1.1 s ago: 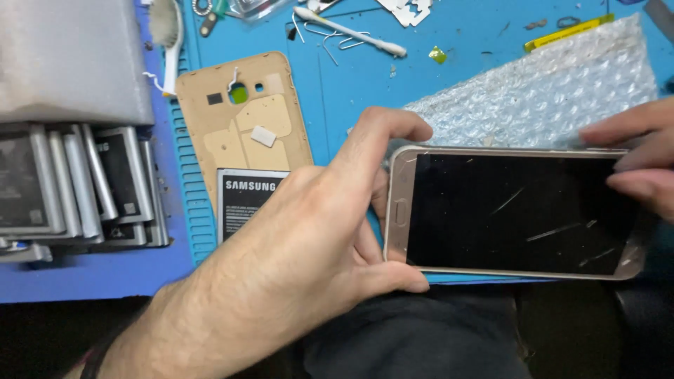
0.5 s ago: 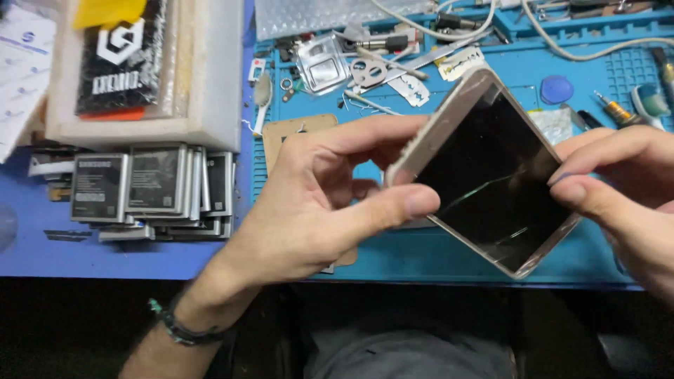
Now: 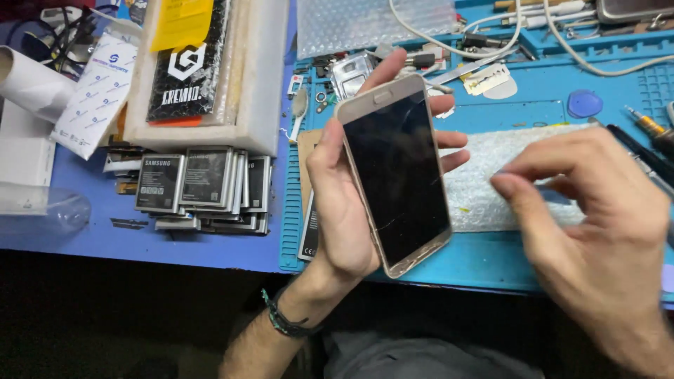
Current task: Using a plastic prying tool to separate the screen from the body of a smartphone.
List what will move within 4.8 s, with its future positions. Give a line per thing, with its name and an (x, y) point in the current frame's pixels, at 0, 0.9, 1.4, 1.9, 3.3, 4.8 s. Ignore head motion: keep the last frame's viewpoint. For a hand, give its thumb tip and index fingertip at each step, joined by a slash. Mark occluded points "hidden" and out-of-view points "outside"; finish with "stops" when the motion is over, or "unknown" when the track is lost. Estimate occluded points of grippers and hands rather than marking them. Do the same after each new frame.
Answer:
gold smartphone with cracked screen: (395, 176) (391, 192) (387, 187) (383, 192) (382, 205) (382, 218)
blue plastic prying pick: (499, 175) (442, 147) (437, 154) (432, 168) (443, 195) hidden
left hand: (335, 116)/(404, 57) (316, 175)/(411, 109) (324, 175)/(381, 128) (306, 171)/(399, 111) (318, 223)/(404, 137) (330, 246)/(439, 171)
right hand: (502, 168)/(513, 176) (444, 150)/(455, 144) (439, 150)/(447, 151) (438, 162)/(440, 172) (443, 194)/(455, 194) unknown

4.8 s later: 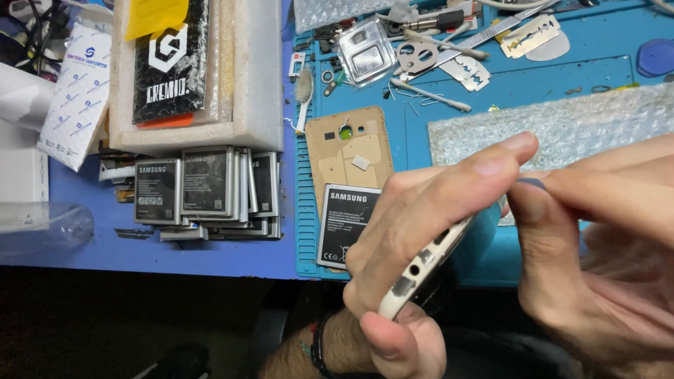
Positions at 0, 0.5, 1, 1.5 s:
gold smartphone with cracked screen: (434, 258) (432, 263) (418, 258) (386, 196)
left hand: (367, 317)/(505, 177) (364, 321)/(514, 180) (337, 302)/(490, 173) (290, 200)/(378, 110)

